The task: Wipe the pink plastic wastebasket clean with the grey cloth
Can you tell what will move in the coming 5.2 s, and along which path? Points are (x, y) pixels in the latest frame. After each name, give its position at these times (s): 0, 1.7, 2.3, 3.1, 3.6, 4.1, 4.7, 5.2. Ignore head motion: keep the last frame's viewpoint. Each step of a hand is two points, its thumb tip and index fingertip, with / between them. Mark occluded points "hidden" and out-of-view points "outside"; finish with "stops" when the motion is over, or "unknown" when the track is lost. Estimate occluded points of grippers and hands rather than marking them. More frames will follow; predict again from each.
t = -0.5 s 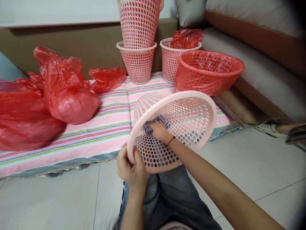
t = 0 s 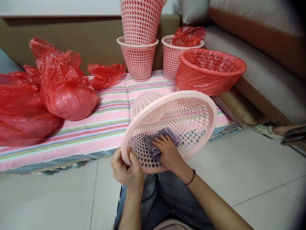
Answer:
pink plastic wastebasket: (168, 130) (128, 120) (128, 122) (140, 132) (148, 140) (155, 145) (132, 127) (124, 123)
grey cloth: (161, 141) hidden (175, 157) (187, 97) (147, 84) (131, 110) (182, 108) (171, 165)
left hand: (131, 149)/(123, 147) (102, 142)/(85, 139) (101, 143)/(82, 141) (109, 150)/(100, 145) (119, 149)/(114, 143) (123, 151)/(118, 145) (106, 150)/(86, 147) (104, 149)/(84, 149)

